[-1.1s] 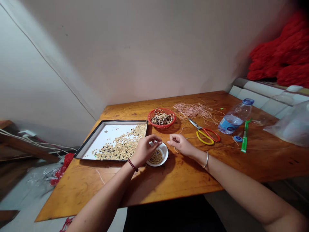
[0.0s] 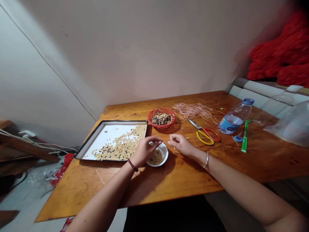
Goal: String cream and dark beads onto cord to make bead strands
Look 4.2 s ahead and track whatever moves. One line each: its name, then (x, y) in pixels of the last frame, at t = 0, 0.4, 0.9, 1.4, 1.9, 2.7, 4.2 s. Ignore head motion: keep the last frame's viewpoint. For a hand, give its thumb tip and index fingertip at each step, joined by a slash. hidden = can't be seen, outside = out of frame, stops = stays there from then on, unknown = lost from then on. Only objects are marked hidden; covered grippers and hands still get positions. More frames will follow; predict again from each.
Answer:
thin pink cord with threaded beads: (174, 147) (174, 147) (174, 147) (174, 147) (174, 147) (174, 147) (166, 144)
left hand: (162, 143)/(163, 142) (163, 144)/(163, 144) (162, 143)/(163, 143) (162, 142)/(163, 143) (164, 144)/(165, 143) (163, 143)/(164, 142) (166, 147)/(164, 149)

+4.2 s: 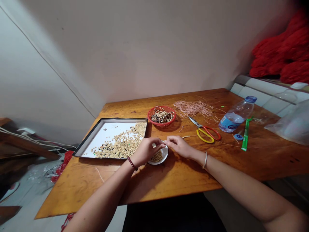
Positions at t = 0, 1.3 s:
left hand: (165, 146)/(164, 147) (157, 137)/(155, 133)

